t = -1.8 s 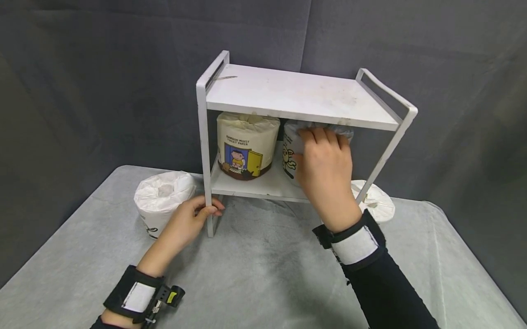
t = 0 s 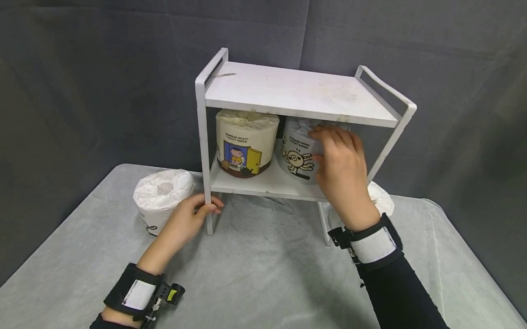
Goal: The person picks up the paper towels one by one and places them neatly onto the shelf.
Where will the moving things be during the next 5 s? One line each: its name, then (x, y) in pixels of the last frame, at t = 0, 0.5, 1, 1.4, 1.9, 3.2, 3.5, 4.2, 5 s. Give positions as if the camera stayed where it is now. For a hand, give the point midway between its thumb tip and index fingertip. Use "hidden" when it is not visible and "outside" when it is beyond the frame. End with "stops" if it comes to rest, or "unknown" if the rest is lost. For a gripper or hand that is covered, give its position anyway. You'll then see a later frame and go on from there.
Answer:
right hand: (313, 146) (318, 146) (324, 146) (321, 146) (312, 153) (357, 165) (383, 163) (389, 168) (376, 190)

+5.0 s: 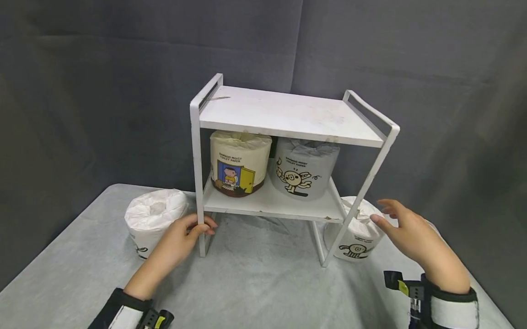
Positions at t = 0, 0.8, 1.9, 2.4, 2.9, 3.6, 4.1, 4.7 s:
right hand: (368, 206) (351, 221) (345, 222) (343, 218) (343, 221) (344, 221) (344, 226) (347, 229)

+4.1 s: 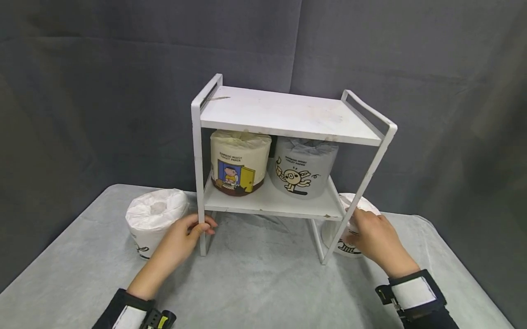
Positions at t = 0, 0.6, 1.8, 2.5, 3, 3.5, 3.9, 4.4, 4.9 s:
white wrapped toilet paper roll with cartoon: (352, 226) (352, 225) (365, 229) (382, 238) (388, 244) (384, 248) (383, 251) (370, 255) (365, 250)
right hand: (343, 224) (346, 227) (357, 225) (378, 238) (384, 248) (379, 254) (377, 257) (368, 265) (363, 263)

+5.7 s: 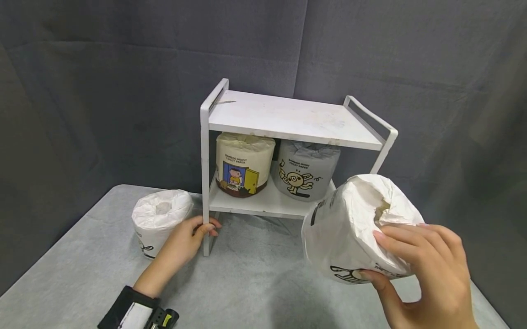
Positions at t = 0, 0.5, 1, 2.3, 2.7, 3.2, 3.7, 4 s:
white wrapped toilet paper roll with cartoon: (361, 228) (364, 209) (367, 193) (380, 137) (380, 119) (368, 99) (365, 91) (358, 91)

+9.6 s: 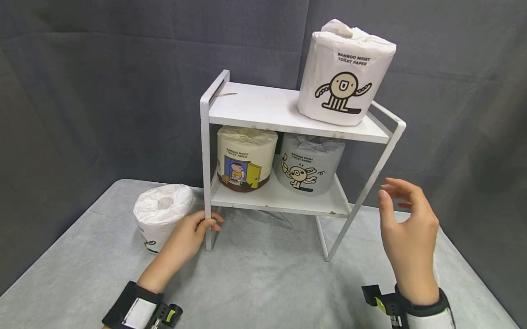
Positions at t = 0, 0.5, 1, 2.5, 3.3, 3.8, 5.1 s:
left hand: (222, 216) (222, 216) (222, 217) (191, 208) (179, 213) stops
right hand: (378, 185) (358, 190) stops

